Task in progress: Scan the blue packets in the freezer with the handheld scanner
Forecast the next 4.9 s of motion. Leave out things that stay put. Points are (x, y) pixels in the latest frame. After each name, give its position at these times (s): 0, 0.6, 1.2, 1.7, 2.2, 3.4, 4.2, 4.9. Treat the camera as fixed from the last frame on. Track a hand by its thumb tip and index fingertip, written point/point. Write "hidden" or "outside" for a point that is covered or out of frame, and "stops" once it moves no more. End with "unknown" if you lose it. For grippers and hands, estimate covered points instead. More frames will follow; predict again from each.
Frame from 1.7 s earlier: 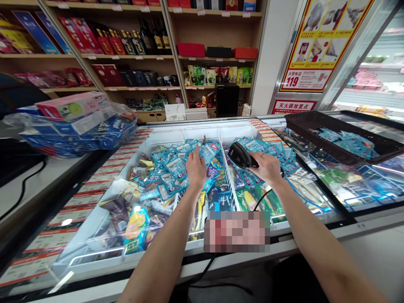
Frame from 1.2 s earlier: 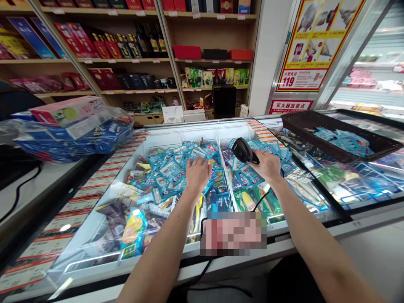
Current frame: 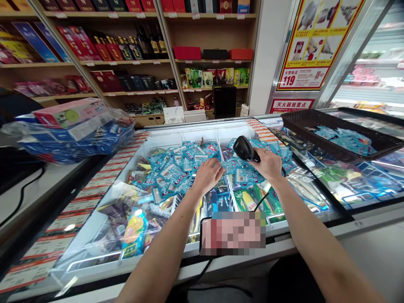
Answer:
black handheld barcode scanner: (246, 150) (241, 153) (234, 164) (234, 165) (240, 154) (244, 150) stops
small blue packet: (221, 167) (211, 162) (203, 154) (204, 154) (195, 154) hidden hidden hidden
small blue packet: hidden hidden hidden hidden hidden hidden (227, 175) (227, 165)
left hand: (226, 171)/(224, 168) (210, 161)/(206, 154) (202, 158)/(199, 159) (203, 158)/(199, 161) (201, 159)/(186, 149) (223, 169)/(224, 161) (234, 184)/(235, 169) (230, 168)/(232, 163)
right hand: (251, 158)/(253, 150) (248, 160)/(249, 153) (243, 169)/(241, 161) (242, 170)/(240, 163) (248, 162)/(248, 154) (250, 158)/(252, 151) stops

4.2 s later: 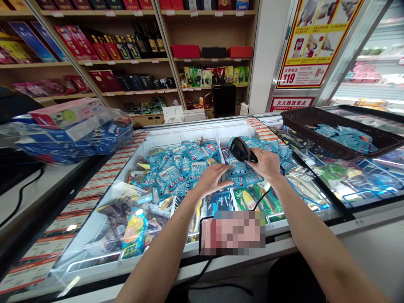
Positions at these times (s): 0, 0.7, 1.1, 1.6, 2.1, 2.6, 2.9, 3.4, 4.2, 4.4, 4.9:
black handheld barcode scanner: (242, 151) (242, 150) (241, 151) (234, 160) (233, 161) (233, 160) (236, 157) (240, 152) (240, 156) (238, 154) (233, 164)
small blue packet: (227, 174) (226, 164) (216, 157) (211, 152) (212, 154) (212, 154) (208, 153) (201, 156) hidden hidden hidden
small blue packet: hidden hidden hidden hidden hidden hidden hidden hidden (218, 167) (214, 161) (203, 156)
left hand: (234, 183)/(234, 168) (229, 167)/(231, 162) (216, 161)/(217, 158) (205, 160)/(205, 152) (207, 159)/(205, 153) (206, 159)/(206, 154) (203, 159)/(202, 153) (196, 163)/(197, 153) (219, 167)/(217, 160) (213, 162)/(208, 158) (201, 159)/(198, 161)
right hand: (249, 159)/(250, 150) (249, 158)/(250, 150) (248, 159)/(249, 151) (242, 166)/(241, 158) (240, 167)/(240, 158) (241, 166)/(240, 158) (244, 164)/(242, 156) (249, 161)/(247, 150) (248, 162)/(245, 153) (247, 161)/(245, 153) (243, 169)/(239, 161)

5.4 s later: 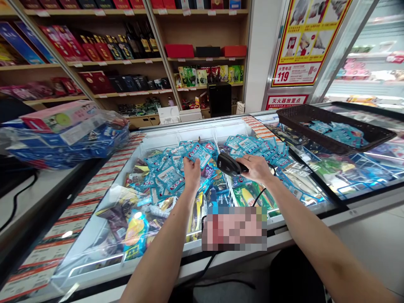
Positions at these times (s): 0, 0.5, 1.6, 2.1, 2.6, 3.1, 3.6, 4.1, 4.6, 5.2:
black handheld barcode scanner: (231, 165) (230, 165) (232, 162) (238, 154) (245, 147) (243, 148) (242, 150) (240, 150) (236, 158) (232, 165)
small blue packet: hidden hidden hidden hidden hidden hidden (220, 166) (212, 162) (202, 156) (202, 155)
left hand: (199, 159)/(194, 162) (199, 159)/(194, 162) (199, 159)/(196, 157) (211, 165)/(215, 158) (211, 164)/(208, 161) (219, 169)/(225, 160) (224, 168)/(222, 167) (213, 162)/(209, 153) (200, 155)/(193, 156) (199, 155)/(193, 157)
right hand: (241, 169)/(237, 163) (241, 169)/(236, 163) (241, 167)/(238, 160) (247, 160)/(245, 153) (251, 156)/(252, 147) (250, 157)/(251, 148) (248, 158)/(249, 150) (248, 158)/(248, 151) (244, 164)/(242, 156) (240, 169)/(237, 162)

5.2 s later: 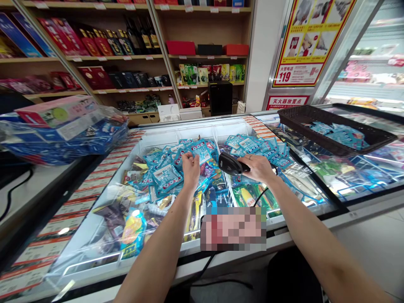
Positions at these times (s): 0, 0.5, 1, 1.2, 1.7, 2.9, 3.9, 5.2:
black handheld barcode scanner: (232, 164) (232, 165) (235, 158) (237, 156) (240, 154) (245, 148) (235, 159) (233, 162)
small blue packet: (202, 154) (202, 154) (200, 154) (199, 154) (194, 157) hidden hidden hidden
small blue packet: hidden hidden hidden hidden hidden (228, 170) (207, 155) (208, 152)
left hand: (199, 154)/(193, 156) (199, 154)/(193, 155) (198, 156)/(190, 150) (198, 159)/(193, 146) (203, 164)/(208, 163) (225, 171)/(224, 162) (207, 159)/(200, 156) (204, 158)/(200, 151)
right hand: (241, 169)/(238, 162) (241, 169)/(238, 162) (244, 165)/(242, 157) (246, 163)/(244, 155) (248, 160)/(247, 152) (252, 157)/(252, 149) (244, 165)/(241, 158) (242, 167)/(240, 160)

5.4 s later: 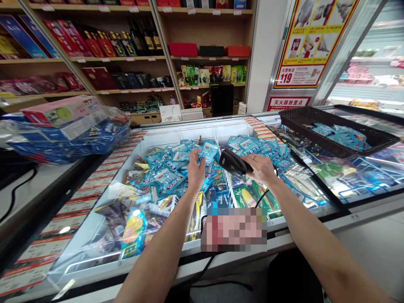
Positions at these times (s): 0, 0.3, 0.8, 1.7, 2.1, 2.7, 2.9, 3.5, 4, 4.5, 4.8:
black handheld barcode scanner: (234, 162) (241, 152) (252, 145) (254, 140) (256, 146) (266, 140) (263, 138) (258, 145) (253, 150) (238, 154) (233, 161)
small blue packet: (209, 152) (200, 153) (198, 158) (196, 157) (197, 157) hidden hidden hidden hidden hidden hidden
small blue packet: hidden hidden hidden hidden hidden (242, 139) (241, 144) (231, 159) (220, 152) (211, 155) (211, 156)
left hand: (205, 158)/(202, 151) (198, 159)/(193, 149) (214, 166)/(218, 164) (212, 162)/(214, 160) (221, 163)/(223, 156) (245, 140)/(238, 132) (246, 146)/(241, 137) (235, 160)/(232, 152) (223, 158)/(216, 152) (209, 157)/(209, 156) (208, 157)/(209, 156)
right hand: (244, 167)/(241, 160) (251, 159)/(249, 152) (256, 154)/(259, 146) (260, 149)/(263, 142) (263, 154)/(265, 147) (270, 148)/(273, 143) (268, 148)/(271, 143) (264, 154)/(265, 146) (260, 158)/(261, 149) (248, 160)/(244, 148) (244, 166)/(239, 159)

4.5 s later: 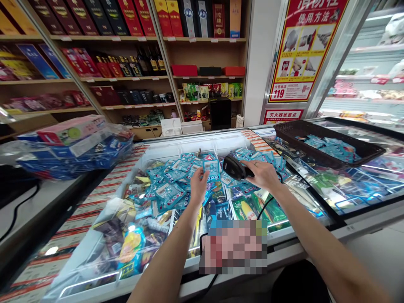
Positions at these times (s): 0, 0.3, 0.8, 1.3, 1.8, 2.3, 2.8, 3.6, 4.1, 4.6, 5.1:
black handheld barcode scanner: (237, 168) (232, 175) (233, 176) (233, 176) (235, 174) (240, 169) (241, 168) (240, 169) (239, 169) (237, 173) (236, 177)
small blue packet: (211, 169) (211, 170) (213, 170) (212, 170) (210, 169) (197, 166) hidden hidden hidden hidden hidden
small blue packet: hidden hidden hidden hidden hidden (227, 177) (227, 177) (222, 177) (216, 174) (203, 165) (203, 165)
left hand: (209, 171)/(210, 170) (209, 172)/(209, 170) (210, 171)/(208, 166) (210, 171)/(206, 166) (209, 171)/(204, 165) (193, 171)/(190, 161) (209, 179)/(210, 176) (221, 182)/(217, 180) (214, 179)/(212, 166) (202, 170)/(198, 164) (203, 170)/(199, 165)
right hand: (246, 174)/(242, 163) (242, 180)/(237, 172) (243, 182)/(238, 174) (242, 181)/(239, 174) (244, 178)/(241, 173) (249, 175)/(246, 168) (249, 175)/(247, 167) (248, 176)/(247, 168) (247, 176)/(246, 169) (247, 178)/(244, 171) (245, 181)/(242, 175)

